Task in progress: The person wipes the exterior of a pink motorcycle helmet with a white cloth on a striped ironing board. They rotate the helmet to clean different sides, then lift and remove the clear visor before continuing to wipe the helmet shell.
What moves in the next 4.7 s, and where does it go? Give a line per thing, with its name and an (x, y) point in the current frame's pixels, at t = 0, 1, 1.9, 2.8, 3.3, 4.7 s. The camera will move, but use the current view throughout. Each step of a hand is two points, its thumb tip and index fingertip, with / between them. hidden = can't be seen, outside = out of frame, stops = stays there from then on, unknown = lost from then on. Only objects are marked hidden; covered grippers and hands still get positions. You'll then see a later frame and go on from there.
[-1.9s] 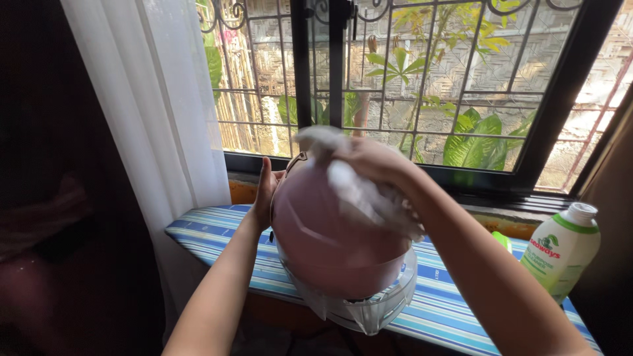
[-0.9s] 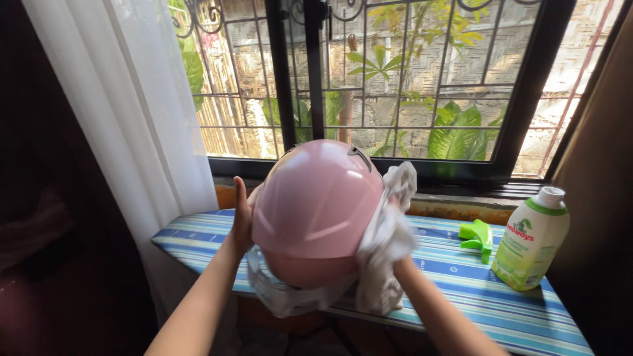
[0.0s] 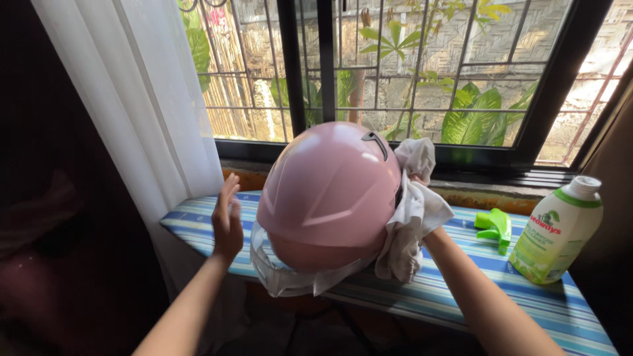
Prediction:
pink motorcycle helmet: (328, 203) (355, 183) (347, 168) (365, 180) (370, 175) (376, 174)
white cloth: (410, 210) (430, 200) (420, 209) (423, 221) (422, 197) (422, 172)
left hand: (233, 206)/(231, 179) (335, 210)/(281, 145) (431, 114)/(369, 73) (355, 109)/(339, 112) (390, 110)/(361, 108) (361, 116)/(355, 107)
right hand: (414, 180)/(404, 178) (403, 170)/(394, 166) (405, 173)/(397, 167) (423, 190)/(424, 180) (387, 201)/(383, 168) (409, 150)/(408, 135)

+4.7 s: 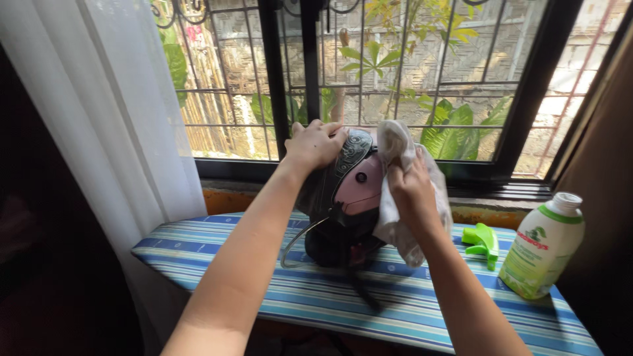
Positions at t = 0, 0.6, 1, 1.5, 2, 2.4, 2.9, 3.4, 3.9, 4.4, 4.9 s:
pink motorcycle helmet: (361, 190) (351, 192) (359, 176) (353, 191) (349, 193) (351, 193) (356, 193) (356, 194) (358, 200) (311, 205) (320, 219)
white cloth: (408, 188) (391, 195) (367, 204) (395, 180) (388, 190) (387, 194) (402, 175) (410, 209) (432, 203) (395, 197) (401, 210)
left hand: (345, 132)/(338, 122) (339, 134)/(331, 126) (337, 134)/(331, 125) (340, 135)/(332, 125) (341, 136)/(332, 125) (340, 138)/(334, 126) (339, 140)/(331, 127) (331, 144)/(327, 131) (327, 145)/(328, 128) (226, 166)/(233, 123) (350, 173)/(331, 142)
right hand: (394, 166)/(392, 150) (374, 175)/(378, 153) (343, 250)/(339, 214) (384, 173)/(387, 149) (383, 177)/(382, 157) (376, 208)/(368, 193) (400, 141)/(391, 131) (421, 203)/(417, 192) (439, 183)/(430, 172) (400, 171)/(394, 148) (388, 187)/(382, 165)

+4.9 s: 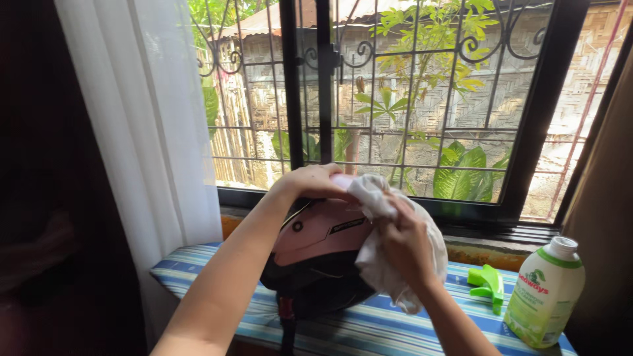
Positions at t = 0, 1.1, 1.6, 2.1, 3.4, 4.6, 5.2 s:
pink motorcycle helmet: (326, 242) (336, 235) (335, 235) (334, 236) (356, 207) (302, 208) (311, 216)
white cloth: (398, 237) (407, 232) (406, 236) (395, 208) (437, 184) (373, 193) (385, 196)
left hand: (353, 202)/(339, 175) (372, 193)/(354, 192) (359, 191)/(342, 178) (357, 191)/(338, 173) (319, 218)/(299, 143) (265, 179)/(276, 142) (271, 193)/(284, 152)
right hand: (386, 216)/(382, 197) (408, 194)/(393, 188) (413, 222)/(391, 216) (396, 203)/(388, 198) (433, 190)/(425, 185) (353, 208)/(354, 192) (385, 196)/(369, 196)

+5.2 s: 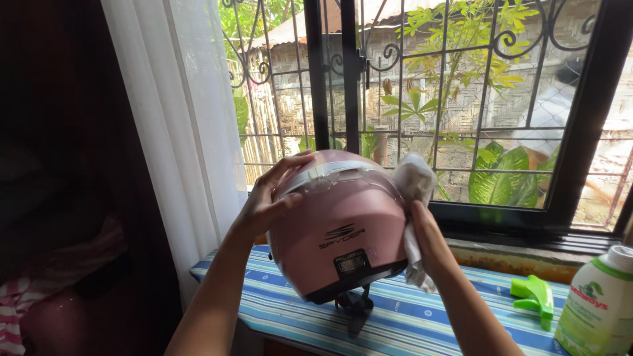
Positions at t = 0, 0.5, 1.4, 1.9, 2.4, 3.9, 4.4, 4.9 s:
pink motorcycle helmet: (338, 225) (342, 216) (376, 214) (375, 215) (374, 218) (332, 224) (352, 220) (353, 221)
white cloth: (415, 203) (418, 239) (455, 218) (417, 141) (440, 260) (386, 208) (421, 254) (425, 226)
left hand: (298, 201)/(310, 159) (303, 189)/(316, 147) (367, 172)/(359, 119) (366, 169)/(361, 116) (360, 174)/(354, 123) (310, 183)/(327, 143) (323, 181)/(337, 142) (346, 179)/(353, 141)
right hand: (416, 203)/(398, 203) (410, 218)/(400, 207) (409, 163)/(389, 171) (420, 135)/(409, 142) (423, 191)/(405, 195) (321, 241)/(340, 190) (425, 230)/(402, 235) (384, 240)/(404, 206)

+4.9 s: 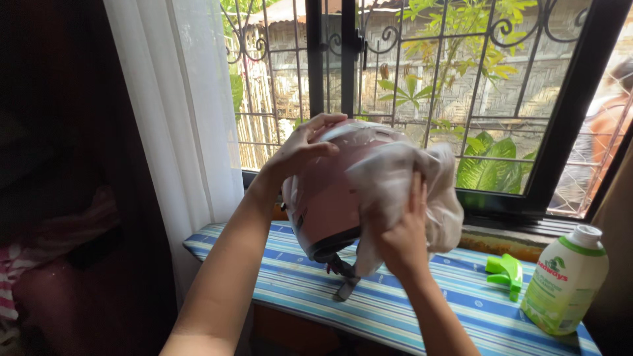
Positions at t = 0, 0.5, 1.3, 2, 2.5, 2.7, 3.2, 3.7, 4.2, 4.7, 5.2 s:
pink motorcycle helmet: (341, 193) (345, 189) (366, 202) (380, 231) (371, 224) (369, 224) (369, 230) (372, 228) (359, 232) (366, 239) (366, 230)
white cloth: (408, 198) (409, 228) (449, 200) (430, 184) (453, 222) (460, 224) (440, 211) (437, 176) (376, 166) (367, 203) (429, 187)
left hand: (335, 152)/(344, 117) (317, 153)/(330, 116) (349, 183)/(362, 131) (448, 290)/(438, 213) (461, 269)/(457, 197) (456, 284)/(459, 201) (303, 184)/(306, 202) (318, 213)/(293, 207) (320, 216)/(294, 209) (268, 200)/(274, 198) (300, 163)/(308, 175)
right hand: (369, 211)/(389, 179) (413, 206)/(394, 205) (441, 198)/(434, 187) (437, 203)/(418, 202) (451, 224)/(447, 217) (438, 234)/(441, 218) (437, 227)/(438, 219) (440, 188)/(440, 201) (343, 168)/(349, 169) (333, 251)/(319, 219) (424, 188)/(427, 191)

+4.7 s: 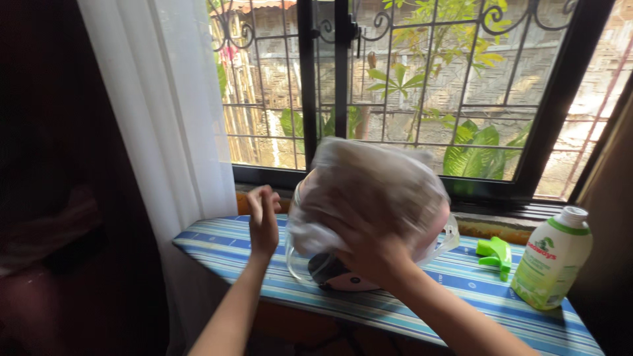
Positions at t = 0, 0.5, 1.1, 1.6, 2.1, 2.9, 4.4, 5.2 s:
pink motorcycle helmet: (364, 232) (364, 224) (355, 220) (369, 219) (365, 221) (349, 224) (334, 220) (330, 215)
white cloth: (368, 196) (425, 179) (420, 214) (468, 222) (445, 247) (464, 244) (407, 242) (410, 227)
left hand: (263, 195)/(269, 193) (296, 156)/(303, 169) (291, 154)/(295, 167) (337, 181)/(292, 151) (339, 184)/(292, 149) (339, 175)/(316, 137) (336, 173)/(311, 154) (346, 170)/(311, 154)
right hand: (333, 245)/(320, 213) (420, 181)/(422, 183) (388, 235)/(396, 204) (471, 214)/(468, 209) (463, 223)/(434, 219) (491, 220)/(460, 216) (406, 219)/(401, 224) (402, 204)/(398, 212)

